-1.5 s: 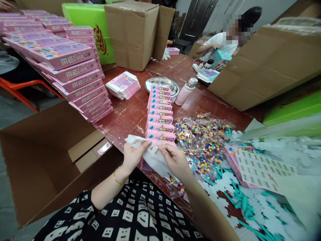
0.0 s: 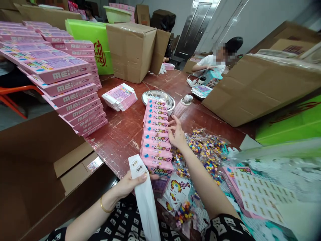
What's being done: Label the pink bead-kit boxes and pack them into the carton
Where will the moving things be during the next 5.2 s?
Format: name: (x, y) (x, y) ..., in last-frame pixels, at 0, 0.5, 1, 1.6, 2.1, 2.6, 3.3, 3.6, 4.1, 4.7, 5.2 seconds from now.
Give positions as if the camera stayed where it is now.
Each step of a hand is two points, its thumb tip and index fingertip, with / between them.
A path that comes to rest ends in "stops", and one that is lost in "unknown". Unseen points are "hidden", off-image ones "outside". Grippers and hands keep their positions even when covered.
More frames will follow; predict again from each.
white label backing strip: (144, 197) (135, 184) (134, 172) (138, 175) (145, 196) (146, 195) (159, 202) (156, 197) (152, 192) (132, 176) (134, 169)
left hand: (147, 175)/(154, 177) (129, 156)/(130, 159) (126, 149)/(128, 149) (130, 154)/(133, 153) (147, 172)/(151, 176) (145, 169)/(150, 175) (151, 178)/(145, 181) (152, 178)/(143, 184) (144, 167)/(140, 178) (117, 143)/(119, 150) (121, 138)/(122, 146)
right hand: (168, 129)/(172, 115) (158, 128)/(155, 117) (158, 120)/(160, 120) (157, 117)/(160, 116) (161, 116)/(162, 117) (158, 120)/(162, 109) (159, 187)/(158, 180) (160, 184)/(156, 186) (160, 196)/(158, 197) (157, 115)/(155, 108) (157, 110)/(159, 110)

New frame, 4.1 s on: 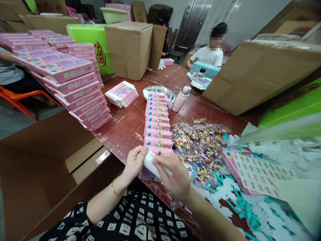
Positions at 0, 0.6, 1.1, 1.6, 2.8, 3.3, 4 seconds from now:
white label backing strip: (154, 164) (137, 158) (139, 153) (158, 160) (123, 143) (128, 131) (163, 155)
left hand: (147, 147)/(145, 158) (123, 131)/(124, 139) (126, 127)/(127, 135) (140, 134)/(143, 138) (115, 135)/(112, 133) (120, 131)/(120, 127) (123, 151)/(118, 154)
right hand: (160, 165)/(157, 160) (157, 107)/(156, 101) (157, 103)/(159, 103) (153, 118)/(152, 124) (162, 94)/(165, 93) (158, 95)/(160, 90) (193, 154)/(191, 154)

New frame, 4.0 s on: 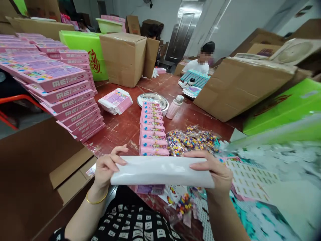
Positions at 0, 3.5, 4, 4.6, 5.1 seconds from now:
small bag of colorful beads: (184, 203) (184, 203) (184, 203) (184, 203) (190, 203)
left hand: (118, 169)/(113, 171) (137, 157)/(134, 148) unknown
right hand: (192, 169)/(189, 168) (182, 219)/(179, 212) outside (265, 176)/(256, 173) (181, 205)/(190, 195)

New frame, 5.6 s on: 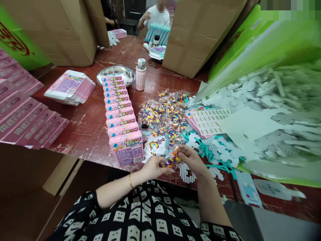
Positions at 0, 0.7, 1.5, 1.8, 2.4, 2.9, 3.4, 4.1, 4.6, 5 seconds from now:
small bag of colorful beads: (173, 159) (169, 152) (199, 153) stops
sheet of gold labels: (211, 122) (211, 122) (211, 122) (213, 120) (255, 109) (177, 155) (173, 162) (177, 147) stops
white-backed sheet of oval labels: (248, 125) (248, 125) (248, 125) (248, 125) (248, 125) (248, 125) (245, 131) (214, 151) (201, 136) (170, 118)
left hand: (176, 172)/(168, 171) (167, 158)/(163, 154) (167, 166)/(167, 159) (166, 167)/(166, 162) (163, 159)/(167, 159) (162, 147)/(168, 150) (162, 154)/(163, 155) (181, 148)/(184, 151) (179, 159)/(183, 135) (145, 130)/(128, 105)
right hand: (176, 155)/(176, 152) (174, 150)/(174, 147) (226, 143)/(232, 143) (215, 137)/(210, 129) (245, 128)/(240, 128) (194, 165)/(185, 168) (224, 140)/(230, 133) (238, 143)/(237, 139) (240, 118)/(233, 112) (206, 127)/(213, 115)

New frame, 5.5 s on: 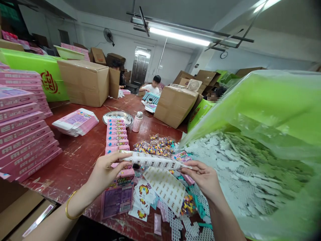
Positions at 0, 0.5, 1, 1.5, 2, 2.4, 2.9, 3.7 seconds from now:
white-backed sheet of oval labels: (155, 161) (147, 169) (143, 171) (127, 164) (124, 162) (119, 158) (117, 159) (102, 164)
left hand: (128, 162)/(131, 156) (99, 173)/(125, 155) (142, 190)/(143, 163) (138, 174)/(132, 162) (135, 165)/(128, 159) (132, 165)/(125, 158) (130, 164)/(124, 159) (116, 165)/(110, 161)
right hand: (182, 169)/(183, 165) (179, 169)/(180, 170) (169, 181)/(173, 183) (148, 181)/(151, 179) (149, 177)/(147, 184) (145, 177)/(146, 180) (145, 175)/(143, 178) (143, 170)/(150, 157)

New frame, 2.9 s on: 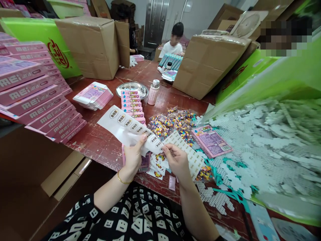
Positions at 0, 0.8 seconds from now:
white-backed sheet of oval labels: (130, 131) (120, 134)
left hand: (146, 136)/(139, 131) (131, 136)/(125, 132)
right hand: (162, 147)/(160, 149) (160, 142)/(168, 130)

